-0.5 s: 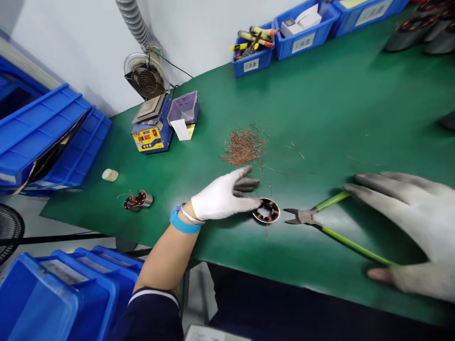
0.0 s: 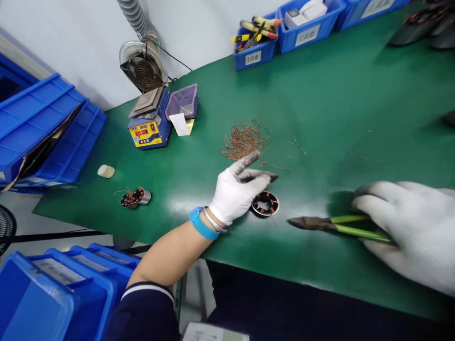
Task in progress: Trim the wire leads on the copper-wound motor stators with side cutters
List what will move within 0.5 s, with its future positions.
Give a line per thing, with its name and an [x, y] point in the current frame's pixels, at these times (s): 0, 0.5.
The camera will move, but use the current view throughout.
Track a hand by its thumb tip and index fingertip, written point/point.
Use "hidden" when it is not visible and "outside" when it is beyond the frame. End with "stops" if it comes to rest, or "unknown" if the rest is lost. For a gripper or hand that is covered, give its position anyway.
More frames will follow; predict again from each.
green-handled side cutters: [345, 205] [297, 222]
left hand: [273, 175]/[259, 156] [264, 204]/[240, 154]

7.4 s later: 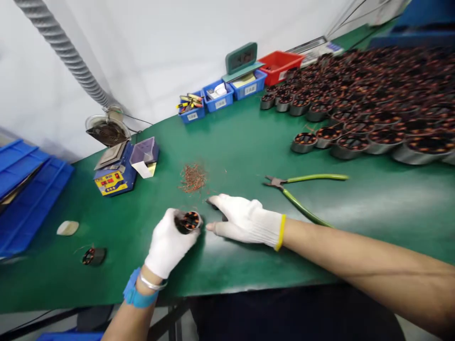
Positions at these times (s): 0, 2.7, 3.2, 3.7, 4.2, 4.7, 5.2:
copper-wound motor stator: [189, 223] [209, 221] [214, 223] [220, 221] [208, 220] [217, 212] [212, 231]
left hand: [193, 225]/[182, 217] [224, 229]/[211, 218] [224, 226]/[226, 220] [229, 226]/[225, 222] [212, 212]/[216, 213] [202, 218]/[214, 227] [217, 221]/[223, 228]
right hand: [212, 222]/[211, 203] [230, 228]/[227, 209] unknown

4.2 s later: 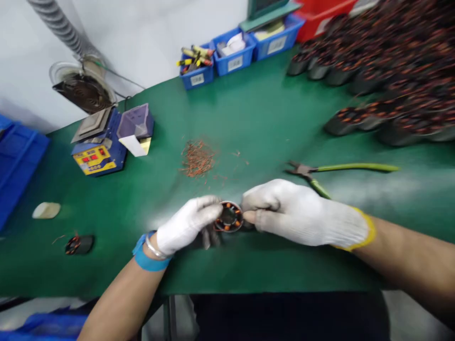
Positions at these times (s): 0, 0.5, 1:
copper-wound motor stator: [229, 218] [239, 219] [236, 237]
left hand: [230, 205]/[228, 203] [220, 215]/[232, 224] [240, 219]/[243, 225]
right hand: [246, 220]/[263, 227] [267, 224]/[278, 229] [260, 238]/[272, 244]

